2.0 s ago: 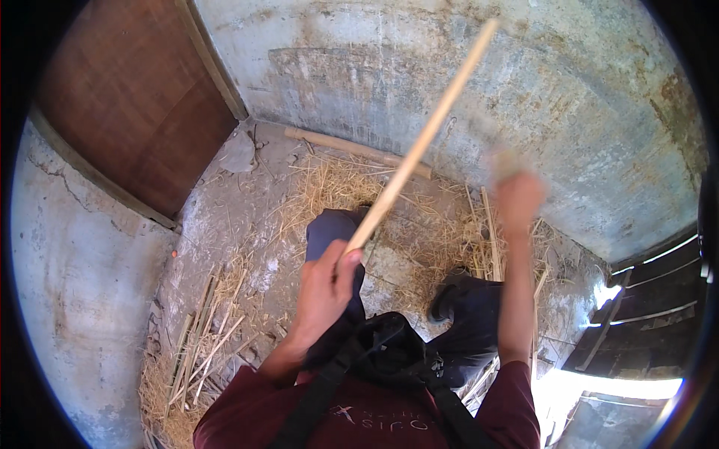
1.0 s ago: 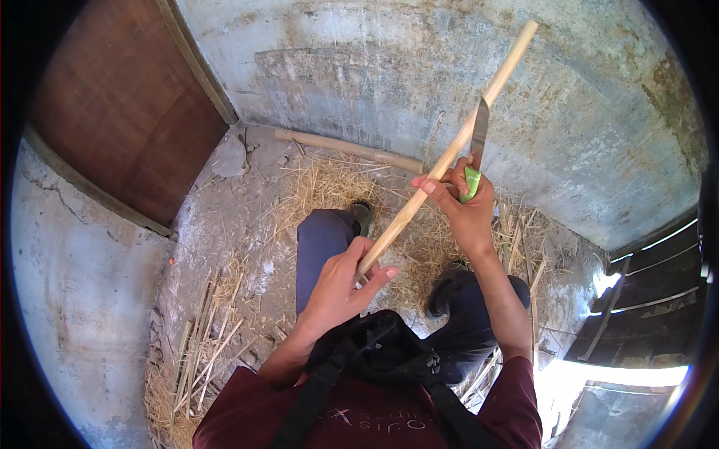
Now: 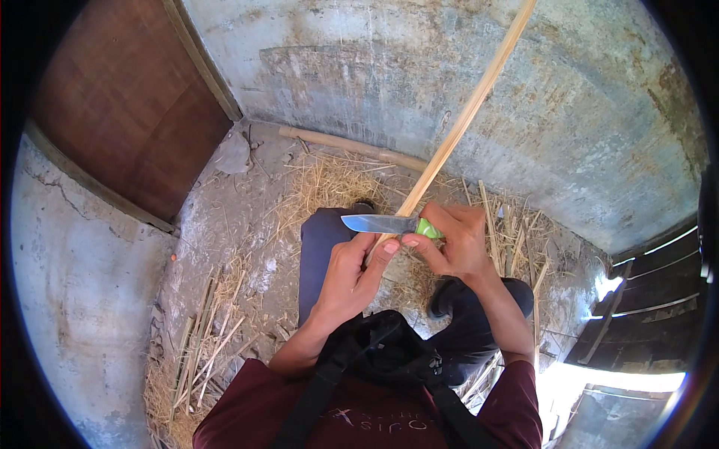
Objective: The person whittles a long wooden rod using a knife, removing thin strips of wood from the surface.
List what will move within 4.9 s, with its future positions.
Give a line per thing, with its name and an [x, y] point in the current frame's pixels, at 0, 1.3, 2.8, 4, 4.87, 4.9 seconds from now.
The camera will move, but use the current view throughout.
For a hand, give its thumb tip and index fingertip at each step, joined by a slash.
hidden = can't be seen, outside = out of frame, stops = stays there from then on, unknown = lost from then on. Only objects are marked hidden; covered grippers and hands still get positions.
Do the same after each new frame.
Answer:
long pale wooden rod: [436, 164] [432, 169] [437, 161] [420, 191] [406, 183] [409, 181]
green-handled knife: [402, 226] [453, 171] [426, 191] [487, 134] [461, 170] [441, 182]
left hand: [395, 243]/[394, 238] [388, 248]/[380, 255] [386, 248]/[376, 260] [363, 281]/[354, 290] [366, 266]/[358, 279] [368, 265]/[360, 278]
right hand: [399, 241]/[427, 229] [445, 185]/[465, 194] [424, 203]/[452, 206] [489, 137]/[499, 156] [464, 173]/[476, 183] [444, 191]/[463, 193]

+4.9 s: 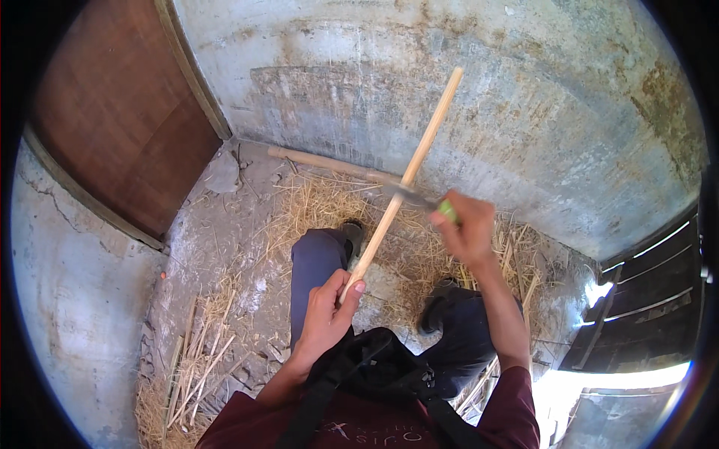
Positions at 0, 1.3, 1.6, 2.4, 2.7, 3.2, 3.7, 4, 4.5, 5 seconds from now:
long pale wooden rod: [397, 202] [409, 221] [407, 233] [414, 233] [346, 212] [398, 215] [417, 206] [416, 203] [415, 190] [416, 180]
green-handled knife: [427, 203] [475, 154] [493, 142] [456, 170] [469, 169] [444, 180] [445, 171] [438, 178] [396, 221] [375, 241]
left hand: [359, 284]/[351, 297] [364, 304]/[355, 313] [360, 311]/[351, 320] [369, 294]/[359, 302] [325, 274]/[317, 282] [357, 286]/[352, 295] [375, 269]/[374, 262] [386, 256]/[397, 260] [376, 252]/[379, 242] [372, 257]/[370, 248]
right hand: [430, 211]/[448, 212] [476, 162]/[483, 178] [495, 147]/[494, 160] [458, 179]/[470, 181] [469, 178]/[481, 187] [432, 185]/[433, 196] [428, 190]/[423, 199] [424, 194]/[422, 193] [400, 236]/[413, 220] [383, 259]/[395, 241]

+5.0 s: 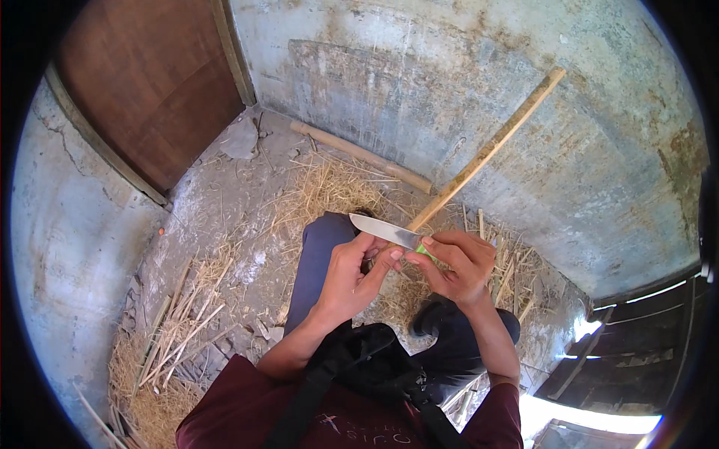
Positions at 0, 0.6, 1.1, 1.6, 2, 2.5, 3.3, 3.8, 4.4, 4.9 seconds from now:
long pale wooden rod: [455, 185] [440, 169] [455, 173] [460, 193] [465, 197] [467, 201] [440, 233] [438, 247] [410, 225] [418, 226]
green-handled knife: [404, 238] [386, 237] [401, 239] [436, 219] [437, 226] [456, 208] [530, 167] [557, 165] [521, 224] [504, 213]
left hand: [397, 253]/[396, 244] [382, 255]/[381, 241] [394, 258]/[387, 255] [405, 264]/[402, 258] [403, 271]/[401, 263] [399, 283]/[393, 273] [373, 301]/[368, 296] [369, 309]/[366, 305] [362, 285]/[370, 292] [369, 285]/[378, 292]
right hand: [408, 258]/[426, 242] [396, 259]/[414, 244] [407, 259]/[424, 248] [435, 243]/[455, 238] [441, 247]/[465, 246] [461, 235]/[487, 239] [530, 178]/[538, 193] [555, 170]/[557, 184] [509, 220]/[516, 227] [496, 205]/[504, 200]

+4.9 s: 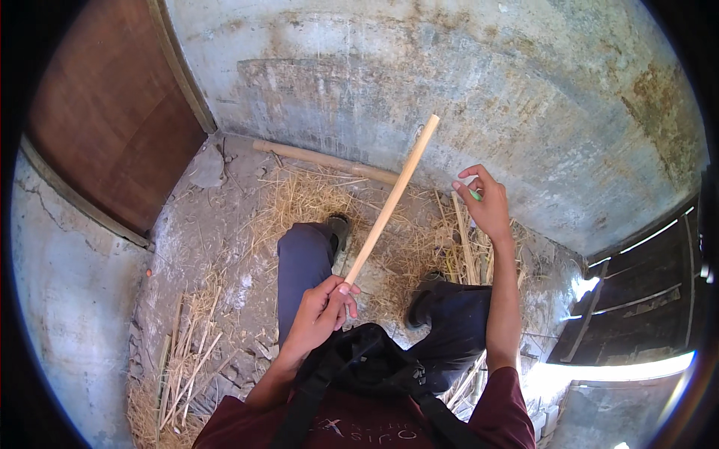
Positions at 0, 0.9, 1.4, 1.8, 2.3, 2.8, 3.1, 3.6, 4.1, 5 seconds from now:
long pale wooden rod: [382, 220] [400, 181] [408, 174] [412, 175] [417, 177] [418, 189] [415, 196] [412, 199] [399, 209] [384, 218]
green-handled knife: [470, 191] [389, 216] [357, 255] [352, 266] [358, 264] [377, 252] [388, 239] [398, 233] [409, 229] [441, 208]
left hand: [345, 286]/[356, 292] [348, 264]/[370, 269] [360, 274]/[370, 273] [357, 272]/[362, 295] [360, 278]/[366, 285] [365, 277]/[374, 268] [361, 276]/[371, 271] [357, 279]/[365, 276] [346, 286]/[355, 283] [338, 295]/[349, 303]
right hand: [459, 185]/[467, 178] [399, 241]/[422, 222] [372, 273]/[382, 261] [366, 282]/[373, 272] [373, 279]/[382, 270] [388, 270]/[400, 257] [399, 261]/[413, 251] [410, 253]/[425, 243] [415, 245]/[431, 235] [440, 222]/[453, 223]

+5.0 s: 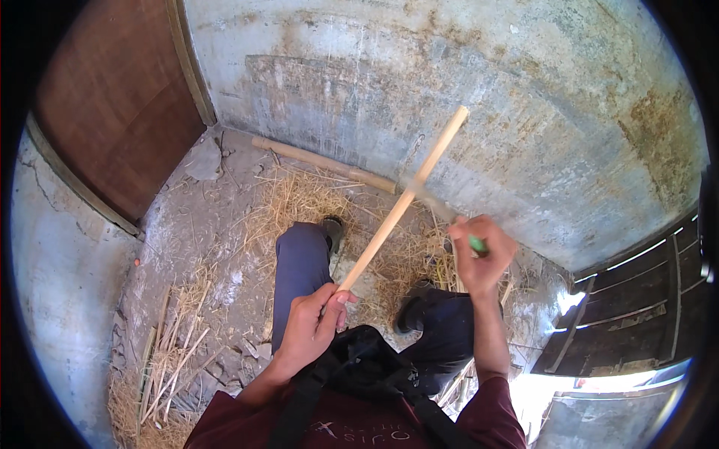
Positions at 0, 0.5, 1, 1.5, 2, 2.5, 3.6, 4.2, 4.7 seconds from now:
long pale wooden rod: [391, 221] [419, 213] [430, 211] [432, 211] [438, 222] [435, 240] [430, 235] [432, 239] [424, 243]
green-handled knife: [447, 214] [384, 268] [402, 257] [382, 279] [380, 280] [382, 278] [382, 279] [392, 274] [412, 267]
left hand: [343, 293]/[352, 302] [371, 288]/[377, 289] [374, 289]/[382, 294] [375, 290]/[380, 285] [379, 289]/[378, 296] [381, 287]/[382, 282] [380, 286]/[378, 284] [384, 283]/[379, 279] [377, 283]/[376, 276]
right hand: [446, 227]/[458, 229] [388, 285]/[401, 273] [405, 276]/[422, 267] [386, 293]/[401, 286] [385, 296]/[398, 288] [387, 293]/[402, 287] [386, 297]/[404, 289] [398, 288]/[413, 284] [413, 280]/[432, 279]

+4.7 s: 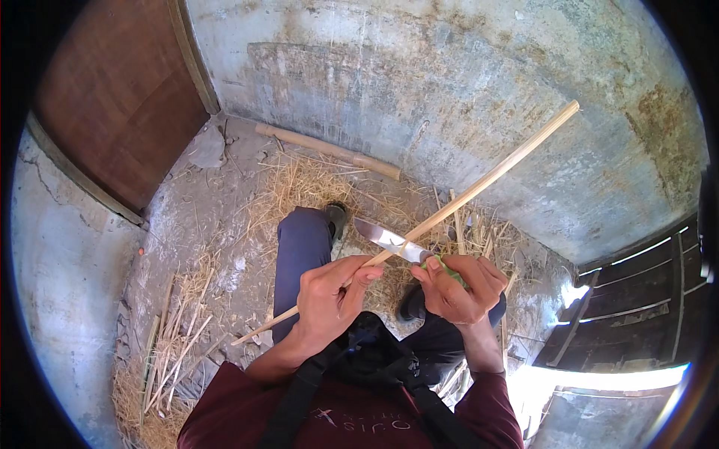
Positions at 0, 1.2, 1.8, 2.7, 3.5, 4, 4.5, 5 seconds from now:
long pale wooden rod: [425, 227] [384, 236] [341, 236] [437, 203] [441, 203] [440, 205] [447, 208] [446, 213]
green-handled knife: [411, 251] [503, 169] [518, 199] [388, 264] [406, 257] [384, 275] [387, 273] [397, 266]
left hand: [376, 267]/[375, 260] [339, 271]/[343, 274] [313, 267]/[320, 278] [380, 270]/[382, 293] [378, 275]/[370, 303] [379, 278]/[380, 309] [386, 278]/[398, 298] [393, 288]/[392, 300]
right hand: [413, 265]/[432, 264] [501, 180]/[509, 190] [507, 191]/[515, 200] [389, 282]/[409, 273] [401, 277]/[421, 268] [384, 291]/[400, 280] [388, 288]/[407, 283] [405, 277]/[420, 276]

